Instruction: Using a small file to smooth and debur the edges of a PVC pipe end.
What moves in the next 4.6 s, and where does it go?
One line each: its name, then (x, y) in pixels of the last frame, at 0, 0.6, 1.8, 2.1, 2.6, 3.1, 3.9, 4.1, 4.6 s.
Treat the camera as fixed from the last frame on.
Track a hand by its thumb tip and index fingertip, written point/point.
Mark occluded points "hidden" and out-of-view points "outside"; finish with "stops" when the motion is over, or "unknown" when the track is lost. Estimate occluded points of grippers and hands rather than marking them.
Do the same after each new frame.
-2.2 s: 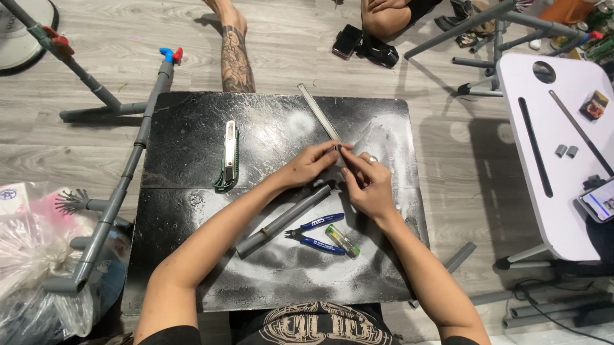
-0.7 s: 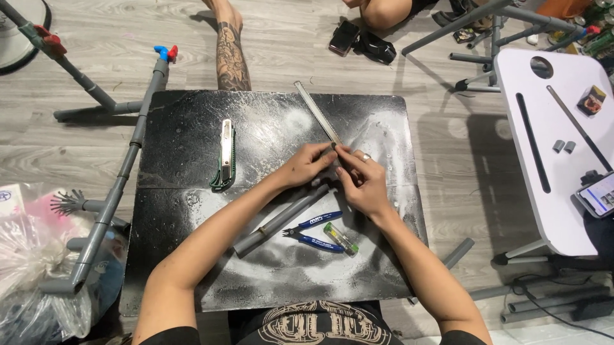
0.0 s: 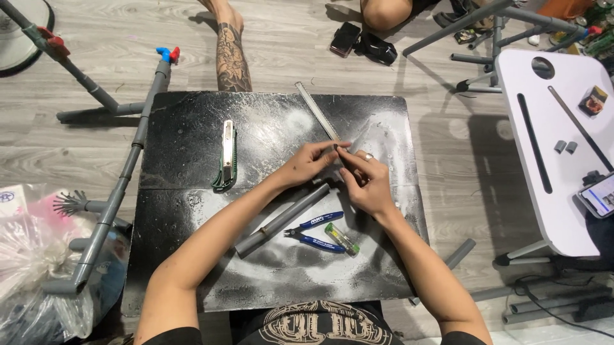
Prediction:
short gray PVC pipe piece: (334, 148) hidden hidden (391, 145) hidden hidden hidden hidden hidden
small dark flat file: (348, 164) (350, 160) (361, 161) (365, 169) stops
left hand: (338, 153)/(349, 149) (331, 136)/(345, 137) (334, 142)/(357, 140) (386, 125)/(406, 128) (425, 168)/(417, 168) (227, 166)/(242, 144) (152, 183)/(142, 169) (147, 182)/(139, 170) (142, 185)/(145, 169)
right hand: (341, 166)/(337, 148) (351, 163)/(349, 145) (346, 159)/(359, 139) (387, 146)/(398, 135) (438, 192)/(442, 188) (433, 192)/(429, 204) (407, 176)/(402, 177) (411, 177)/(408, 176) (425, 180)/(422, 176)

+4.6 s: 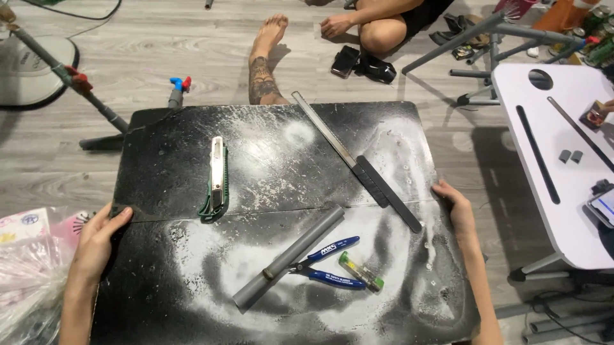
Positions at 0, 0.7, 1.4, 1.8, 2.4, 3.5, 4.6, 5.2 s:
short gray PVC pipe piece: hidden hidden hidden hidden (303, 177) (308, 167) (306, 165) (317, 176)
small dark flat file: (370, 184) (370, 184) (370, 184) hidden hidden (369, 177) (378, 171) (354, 176)
left hand: (128, 216)/(132, 197) (155, 212)/(149, 199) (159, 212)/(165, 215) (310, 167)/(314, 179) (320, 176)/(310, 167) (315, 174)/(312, 157) (312, 171)/(313, 155) (322, 182)/(324, 166)
right hand: (440, 189)/(436, 184) (431, 190)/(421, 188) (427, 157)/(427, 158) (352, 187)/(341, 165) (347, 176)/(348, 184) (364, 176)/(365, 171) (379, 182)/(380, 172) (354, 177)/(361, 178)

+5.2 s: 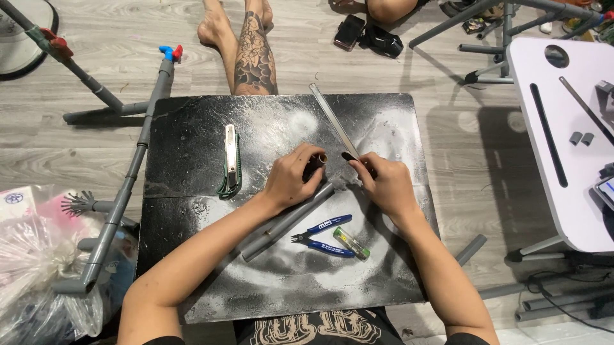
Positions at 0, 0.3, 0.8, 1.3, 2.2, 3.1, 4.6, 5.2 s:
short gray PVC pipe piece: (318, 160) (319, 164) (322, 171) (300, 148) (303, 158) (317, 155) (312, 156) (318, 164)
small dark flat file: (352, 160) (342, 161) (340, 172) (345, 155) (370, 130) (342, 153) (330, 158) (331, 157)
left hand: (322, 166)/(325, 151) (319, 167)/(328, 157) (328, 171)/(327, 166) (311, 150)/(312, 131) (317, 154)/(319, 148) (319, 161)/(322, 148) (323, 159)/(323, 148) (325, 165)/(324, 154)
right hand: (352, 162)/(359, 163) (351, 168)/(347, 162) (343, 172)/(342, 168) (358, 169)/(351, 157) (385, 160)/(374, 138) (348, 166)/(345, 152) (336, 173)/(325, 151) (339, 173)/(328, 152)

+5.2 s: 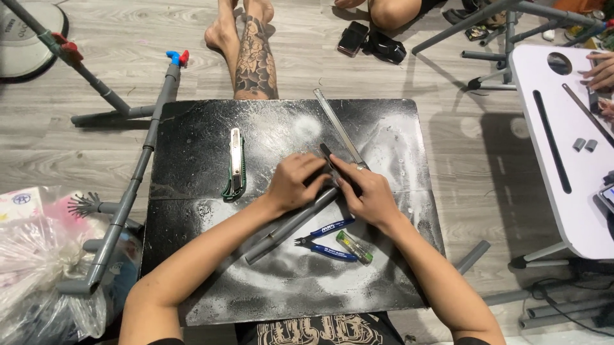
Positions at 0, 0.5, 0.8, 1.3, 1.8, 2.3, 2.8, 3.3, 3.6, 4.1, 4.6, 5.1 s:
short gray PVC pipe piece: (320, 170) (317, 164) (311, 160) (317, 169) (316, 168) (310, 159) (310, 160) (311, 165) (309, 158) (309, 160) (308, 153) (312, 148)
left hand: (328, 170)/(326, 160) (328, 168)/(327, 157) (323, 164)/(324, 156) (328, 170)/(327, 165) (327, 168)/(325, 165) (325, 162)/(325, 155) (328, 167)/(325, 163) (331, 171)/(328, 166) (327, 164)/(328, 159) (326, 166)/(328, 159) (323, 159)/(325, 158) (320, 153)/(323, 137)
right hand: (341, 179)/(331, 158) (340, 180)/(330, 158) (338, 182)/(327, 157) (345, 188)/(328, 153) (346, 190)/(327, 150) (348, 191)/(327, 150) (347, 190)/(327, 149) (346, 188)/(326, 148) (346, 190)/(327, 149) (345, 189)/(327, 148) (343, 189)/(326, 148) (340, 178)/(332, 156)

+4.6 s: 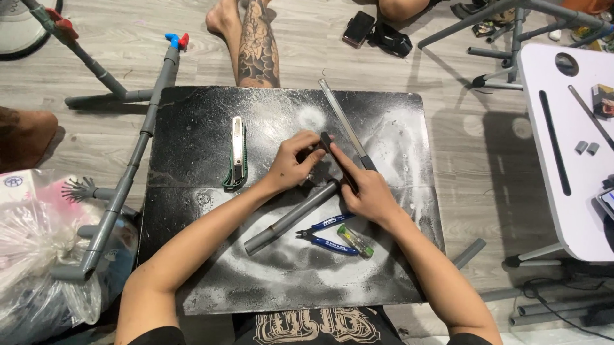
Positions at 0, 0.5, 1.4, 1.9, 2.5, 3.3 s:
short gray PVC pipe piece: (315, 147) (320, 142) (328, 150) stops
small dark flat file: (336, 153) (344, 156) (354, 155) (357, 151) (367, 150) (410, 130)
left hand: (330, 154)/(332, 153) (328, 147)/(331, 131) (334, 158)/(337, 142) (334, 159)/(338, 146) (334, 158)/(340, 146) (330, 161)/(335, 140)
right hand: (349, 185)/(333, 143) (346, 174)/(340, 151) (356, 171)/(344, 142) (359, 171)/(345, 141) (367, 169)/(361, 135) (410, 146)/(410, 133)

